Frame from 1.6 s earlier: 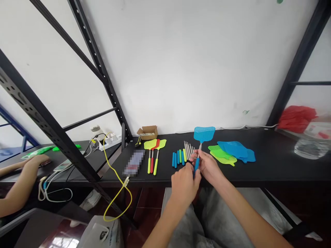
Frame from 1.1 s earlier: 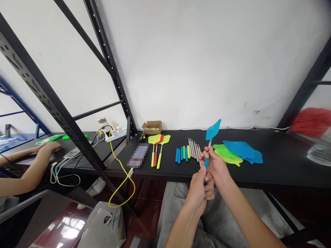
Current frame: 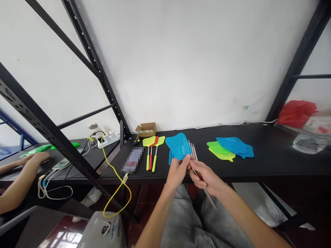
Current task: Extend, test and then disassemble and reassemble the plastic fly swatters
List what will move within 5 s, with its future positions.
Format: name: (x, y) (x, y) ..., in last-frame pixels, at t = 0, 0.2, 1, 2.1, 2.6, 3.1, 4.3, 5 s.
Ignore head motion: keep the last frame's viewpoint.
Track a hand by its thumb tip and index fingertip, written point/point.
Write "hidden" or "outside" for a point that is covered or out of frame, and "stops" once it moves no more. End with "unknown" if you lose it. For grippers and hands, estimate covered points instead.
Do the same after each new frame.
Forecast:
blue swatter head: (178, 145) (175, 146) (171, 151) (225, 145) stops
yellow-green swatter head: (160, 141) (160, 141) (160, 141) (160, 141) (160, 141) (166, 138) (225, 104) (183, 146)
yellow-green handle grip: (154, 163) (154, 163) (154, 163) (155, 160) (155, 160) (152, 158) (177, 153) (167, 158)
metal telescopic rod: (205, 189) (204, 191) (197, 153) (197, 151) (197, 151) (197, 151) (197, 151) hidden
metal telescopic rod: (156, 151) (156, 151) (156, 151) (156, 150) (157, 149) (158, 149) (222, 139) (207, 188)
left hand: (189, 156)/(193, 164) (184, 153)/(187, 162) (184, 161)/(188, 166) (157, 161)/(154, 161) (157, 160)/(154, 161) (152, 158)/(152, 158) (179, 161)/(179, 166) (181, 162)/(183, 164)
right hand: (190, 158)/(190, 167) (186, 162)/(186, 171) (194, 149)/(192, 143) unknown

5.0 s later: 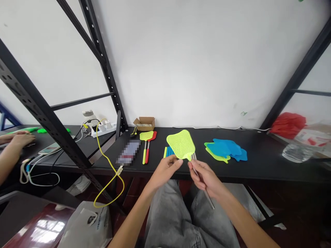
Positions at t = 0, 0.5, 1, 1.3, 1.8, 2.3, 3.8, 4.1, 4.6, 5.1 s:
yellow-green swatter head: (181, 144) (153, 141) (147, 140) (170, 147) (219, 147) (218, 151) stops
red swatter head: (154, 136) (154, 136) (154, 136) (154, 136) (154, 136) (154, 136) (208, 132) (225, 120) (216, 130) (175, 148)
red handle grip: (147, 156) (147, 156) (147, 156) (147, 156) (147, 156) (148, 155) (197, 163) (203, 173) (159, 150) (161, 155)
metal telescopic rod: (204, 186) (183, 167) (200, 155) (199, 154) (196, 154) (196, 154) (196, 154) (196, 154) (196, 154) hidden
metal telescopic rod: (148, 145) (148, 145) (148, 145) (148, 145) (148, 145) (149, 146) (201, 146) (216, 148) (217, 165) (198, 189)
left hand: (180, 159)/(181, 161) (160, 147)/(164, 149) (157, 145)/(162, 150) (175, 156)/(179, 162) (149, 157)/(145, 154) (148, 158)/(146, 160) (194, 161)/(196, 178) (195, 168)/(199, 188) (162, 152)/(159, 152) (182, 161)/(185, 167)
right hand: (192, 160)/(191, 169) (182, 168)/(185, 177) (195, 145)/(197, 139) (189, 150)/(187, 142) (228, 142)/(231, 137) (219, 155)/(217, 150) (203, 139)/(202, 144) (219, 132)/(222, 134) (216, 147)/(214, 146) (187, 164)/(187, 174)

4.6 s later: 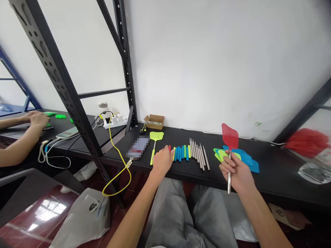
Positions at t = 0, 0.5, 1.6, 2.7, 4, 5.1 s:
red swatter head: (230, 136) (186, 149) (161, 133) (230, 158) stops
yellow-green swatter head: (156, 136) (156, 136) hidden (159, 136) (313, 149) (199, 149)
yellow-green handle grip: (153, 157) (153, 157) hidden (152, 153) (224, 197) (168, 152)
metal telescopic rod: (230, 172) (212, 192) (215, 159) (210, 159) stops
metal telescopic rod: (155, 145) (155, 145) hidden (156, 144) (275, 172) (221, 204)
left hand: (173, 151)/(169, 151) (196, 163)/(197, 169) (168, 141)/(167, 152) (153, 156)/(150, 157) (222, 188)/(221, 205) (207, 167)/(208, 171)
right hand: (231, 153)/(228, 153) (200, 166)/(199, 176) (209, 148)/(211, 144) (260, 167)/(258, 162) (286, 161)/(280, 162) (211, 172)/(205, 184)

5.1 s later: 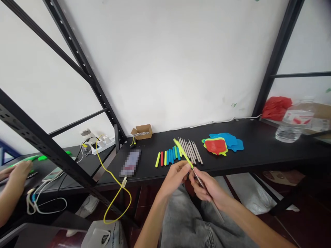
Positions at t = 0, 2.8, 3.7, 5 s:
yellow-green swatter head: (180, 148) (161, 150) (228, 136) (228, 136)
metal telescopic rod: (208, 194) hidden (207, 155) hidden
left hand: (189, 163)/(194, 165) (174, 158)/(180, 166) (200, 168)/(194, 151) (214, 163)/(207, 152)

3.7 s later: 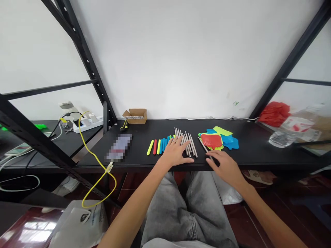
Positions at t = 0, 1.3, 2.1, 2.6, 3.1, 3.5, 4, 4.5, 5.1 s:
metal telescopic rod: (205, 149) hidden (205, 145) (205, 145) (205, 145) (197, 141) stops
left hand: (194, 161)/(190, 143) (209, 158)/(203, 146) (164, 148)/(158, 138) (156, 140)/(155, 136) (163, 148)/(158, 139) (167, 157)/(163, 141) (165, 155)/(163, 141) (150, 146)/(149, 137) (153, 146)/(151, 146)
right hand: (210, 158)/(207, 154) (218, 142)/(219, 136) (215, 142)/(217, 135) (218, 141)/(220, 135) (207, 154)/(205, 149) (189, 154)/(190, 143) (192, 153)/(191, 144) (196, 149)/(195, 143) (198, 145)/(196, 144)

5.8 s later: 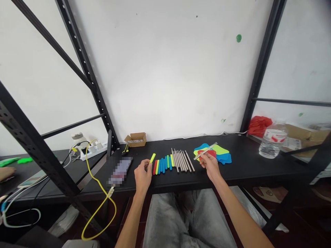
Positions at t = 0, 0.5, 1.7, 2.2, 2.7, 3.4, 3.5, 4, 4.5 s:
yellow-green handle grip: (152, 160) (172, 165) (170, 165) (170, 165) (170, 164) (170, 165) (170, 165) (171, 166) (168, 164)
metal telescopic rod: (205, 152) (202, 156) (191, 158) (191, 160) (191, 160) (191, 161) (191, 161) (190, 161) (188, 159)
left hand: (151, 163)/(152, 162) (170, 166)/(173, 164) (167, 167)/(170, 164) (167, 167)/(170, 164) (167, 167)/(170, 164) (167, 167)/(171, 164) (167, 167)/(171, 164) (167, 167)/(171, 165) (165, 165)/(167, 161)
right hand: (201, 154)/(201, 155) (199, 155)/(197, 155) (199, 156)/(195, 157) (198, 156)/(194, 158) (197, 157)/(193, 158) (197, 157)/(193, 159) (197, 157)/(193, 159) (199, 156)/(194, 155) (197, 157)/(197, 156)

